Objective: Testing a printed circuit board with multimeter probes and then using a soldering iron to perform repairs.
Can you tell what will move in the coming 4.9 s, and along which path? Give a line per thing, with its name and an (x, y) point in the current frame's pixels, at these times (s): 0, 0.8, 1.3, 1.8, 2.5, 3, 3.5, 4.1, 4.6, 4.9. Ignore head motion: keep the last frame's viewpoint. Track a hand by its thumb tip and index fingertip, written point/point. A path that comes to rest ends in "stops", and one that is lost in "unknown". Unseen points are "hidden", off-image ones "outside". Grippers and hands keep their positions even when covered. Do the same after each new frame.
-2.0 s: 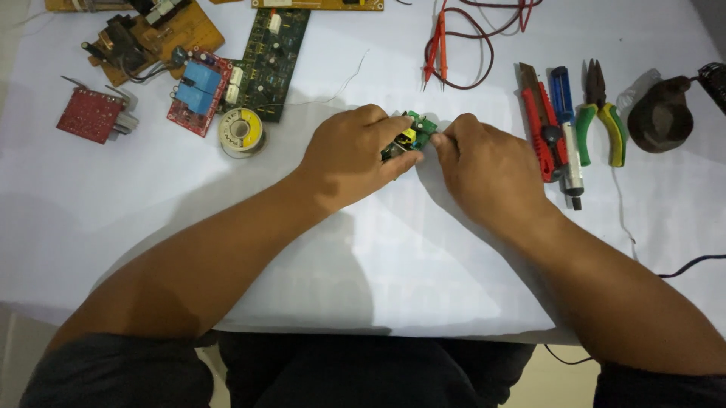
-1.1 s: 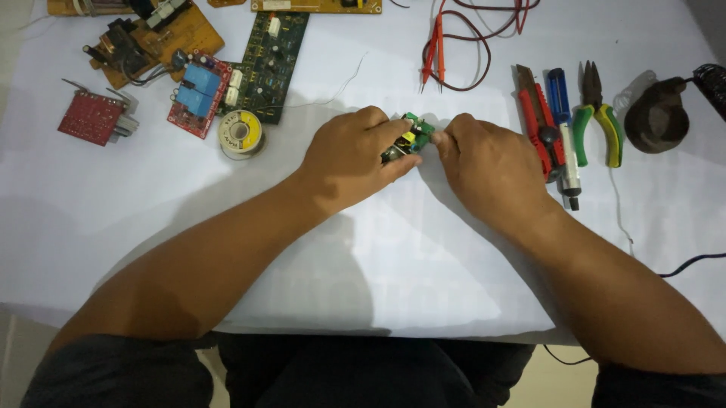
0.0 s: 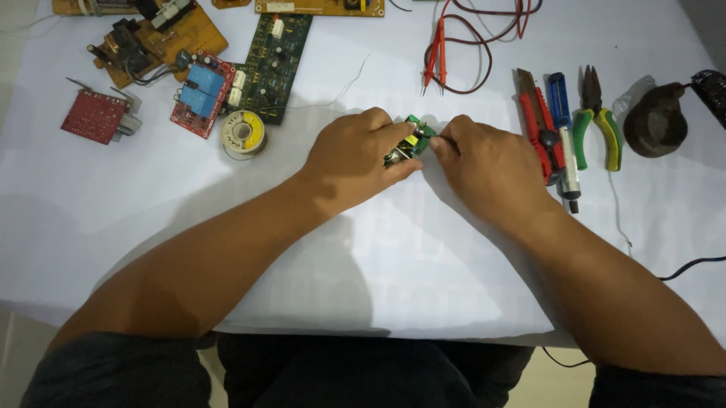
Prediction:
small dark-handled screwdriver: (439, 139) (463, 121) (461, 124) (459, 121) (445, 148) (444, 147) (436, 144) (441, 147) (445, 146) (440, 142)
left hand: (415, 165)/(410, 132) (401, 166)/(403, 103) (398, 154)/(411, 124) (394, 155)/(407, 122) (399, 158)/(396, 137) (401, 159)/(397, 140) (401, 158)/(392, 145) (401, 156)/(393, 150) (402, 154)/(396, 143) (401, 154)/(396, 144)
right hand: (440, 147)/(456, 147) (467, 131)/(466, 128) (442, 137)/(440, 133) (442, 137)/(453, 109) (442, 146)/(447, 142) (447, 148)/(450, 138) (448, 145)/(453, 144) (448, 149)/(456, 143) (448, 153)/(455, 137) (454, 147)/(460, 144)

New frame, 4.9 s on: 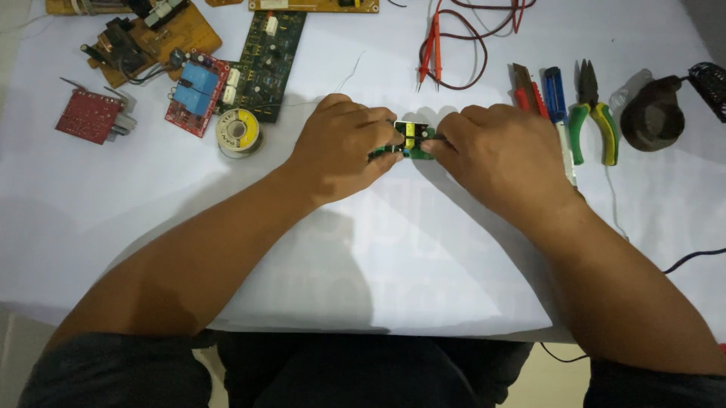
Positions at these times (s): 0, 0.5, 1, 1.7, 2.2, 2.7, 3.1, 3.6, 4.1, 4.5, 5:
small green circuit board with yellow transformer: (405, 141) (405, 140) (404, 141) (401, 140) (400, 146) (401, 147) (404, 144) (411, 142) (413, 129) stops
small dark-handled screwdriver: (433, 138) (439, 142) (436, 141) (506, 109) stops
left hand: (397, 151)/(392, 141) (398, 149)/(394, 141) (398, 150)/(394, 142) (398, 159)/(402, 105) (400, 168)/(394, 127) (396, 159)/(402, 125) (398, 156)/(400, 124) (401, 147)/(408, 129) (399, 155)/(405, 106) stops
right hand: (449, 144)/(455, 141) (439, 146)/(448, 133) (441, 145)/(447, 130) (511, 116)/(523, 129) (421, 157)/(420, 124) (416, 158)/(410, 131) (423, 175)/(415, 122) (425, 154)/(414, 130) (427, 126)/(419, 118) (429, 126)/(419, 122) (428, 124)/(423, 122)

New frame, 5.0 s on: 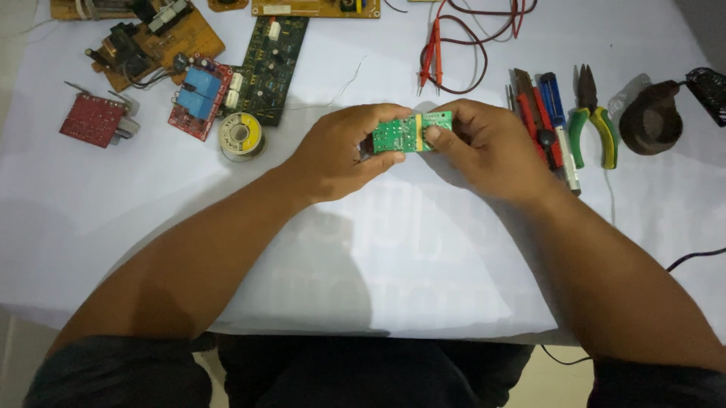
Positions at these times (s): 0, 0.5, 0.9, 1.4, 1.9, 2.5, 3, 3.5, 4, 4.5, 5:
small green circuit board with yellow transformer: (413, 133) (408, 140) (407, 139) (405, 143) (404, 133) (407, 138) (402, 141) (392, 139) (385, 139) (392, 139) (393, 139)
red utility knife: (535, 125) (535, 125) (535, 125) (535, 125) (527, 131) (546, 73) (442, 142) (418, 156) (408, 155) (423, 150) (413, 161)
left hand: (400, 155)/(405, 112) (394, 160)/(403, 119) (393, 160)/(404, 123) (395, 163)/(404, 122) (392, 155)/(400, 116) (389, 162)/(395, 121) (389, 159)/(398, 125) (388, 163)/(395, 124) (388, 157)/(394, 130) (388, 154)/(398, 119) (389, 157)/(398, 120)
right hand: (429, 129)/(423, 127) (411, 161)/(415, 120) (528, 85)/(535, 93) (431, 155)/(427, 124) (525, 107)/(534, 118) (543, 71)/(541, 56) (446, 148)/(428, 119) (416, 161)/(412, 115) (408, 160)/(403, 119) (421, 149)/(416, 124) (404, 159)/(406, 137)

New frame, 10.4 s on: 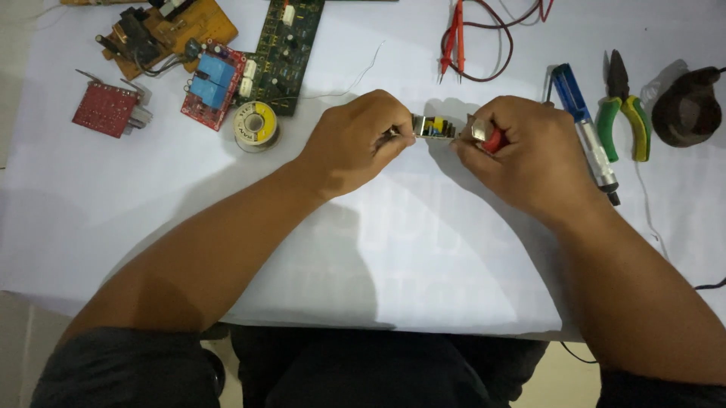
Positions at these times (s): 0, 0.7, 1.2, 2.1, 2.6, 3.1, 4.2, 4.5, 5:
small green circuit board with yellow transformer: (427, 127) (425, 129) (430, 132) (426, 134) (429, 125) (433, 132) (437, 135) (433, 126) (419, 144)
red utility knife: (492, 138) (477, 152) (473, 160) (489, 142) (482, 166) (480, 181) (475, 182) (484, 171) (474, 157)
left hand: (401, 136)/(403, 136) (382, 121)/(391, 139) (387, 119)/(395, 145) (413, 143)/(416, 99) (403, 137)/(404, 128) (405, 137)/(404, 142) (397, 134)/(393, 147) (402, 139)/(405, 128) (406, 132)/(424, 110)
right hand: (461, 143)/(483, 142) (457, 155)/(469, 155) (464, 143)/(483, 166) (461, 147)/(472, 139) (469, 149)/(456, 155) (453, 148)/(459, 158) (459, 147)/(464, 159) (475, 141)/(464, 154) (457, 166)/(440, 141)

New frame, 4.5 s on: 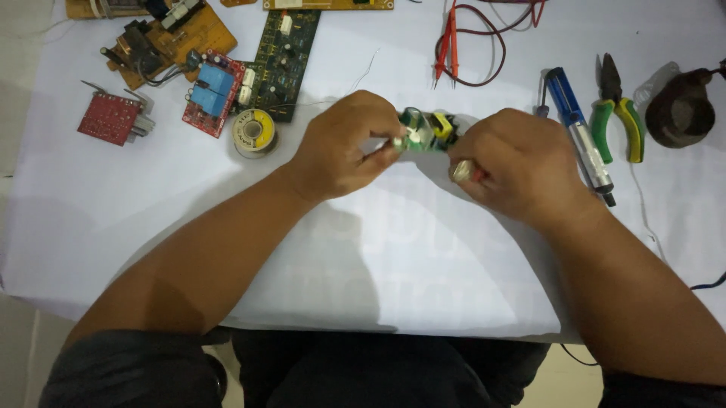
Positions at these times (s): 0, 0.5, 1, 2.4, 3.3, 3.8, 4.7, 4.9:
small green circuit board with yellow transformer: (427, 130) (413, 148) (409, 142) (408, 152) stops
red utility knife: (478, 173) (468, 161) (466, 157) (442, 156) stops
left hand: (397, 144)/(399, 133) (400, 137)/(418, 115) (402, 139)/(423, 89) (414, 157)/(433, 113) stops
right hand: (468, 145)/(458, 157) (451, 169)/(434, 145) (440, 169)/(434, 140) (432, 157)/(437, 147) (423, 153)/(431, 141) (424, 153)/(432, 143) (420, 153)/(439, 154) (420, 151)/(444, 165)

